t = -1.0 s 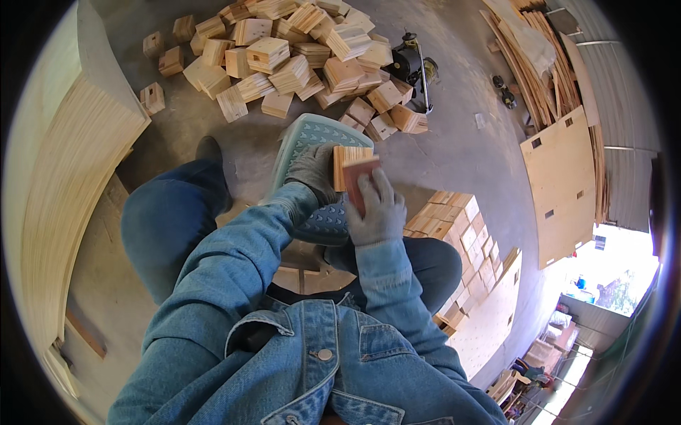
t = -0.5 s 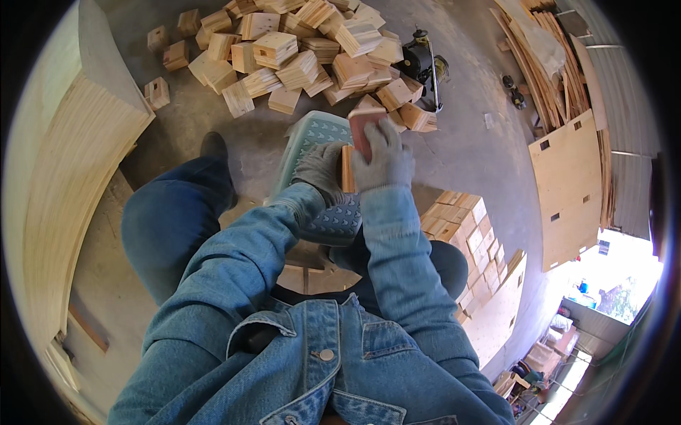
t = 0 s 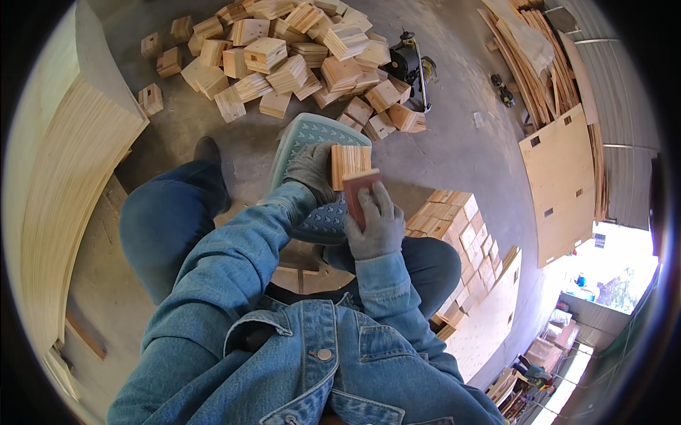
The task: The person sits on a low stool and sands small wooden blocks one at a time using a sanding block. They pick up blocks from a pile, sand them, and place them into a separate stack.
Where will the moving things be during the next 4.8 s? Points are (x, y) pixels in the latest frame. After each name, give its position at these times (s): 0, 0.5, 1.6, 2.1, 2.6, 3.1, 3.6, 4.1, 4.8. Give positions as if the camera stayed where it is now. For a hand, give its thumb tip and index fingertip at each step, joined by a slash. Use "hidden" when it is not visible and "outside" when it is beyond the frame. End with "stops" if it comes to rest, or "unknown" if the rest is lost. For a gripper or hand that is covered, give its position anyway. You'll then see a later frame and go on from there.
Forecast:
layered wooden block: (350, 166) (343, 169) (352, 169) (346, 166) (337, 163) (335, 178) (330, 179) (328, 159) (334, 162)
reddish-brown sanding block: (363, 198) (356, 129) (394, 134) (430, 183) (392, 173) (379, 176) (375, 178) (393, 175) (356, 171)
left hand: (342, 184)/(335, 145) (340, 185)/(333, 144) (341, 188)/(335, 145) (339, 195)/(328, 136) (337, 184)/(321, 141) (327, 196)/(313, 148) (331, 202)/(319, 162) (330, 169)/(322, 142) (324, 151)/(328, 145)
right hand: (349, 221)/(362, 191) (346, 148)/(357, 122) (383, 144)/(398, 124) (417, 191)/(436, 175) (383, 193)/(396, 171) (372, 199)/(381, 174) (370, 202)/(378, 175) (384, 195)/(399, 170) (346, 192)/(355, 165)

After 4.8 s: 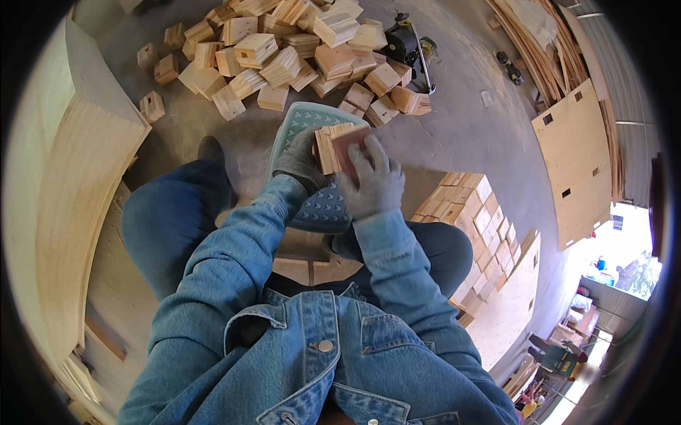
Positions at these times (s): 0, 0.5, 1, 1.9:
reddish-brown sanding block: (353, 154) (364, 152) (358, 110) (352, 103)
left hand: (322, 137)/(327, 131) (338, 167)/(331, 127) stops
right hand: (345, 176)/(352, 148) (353, 176)/(367, 145) (346, 128)/(357, 103) (339, 121)/(352, 96)

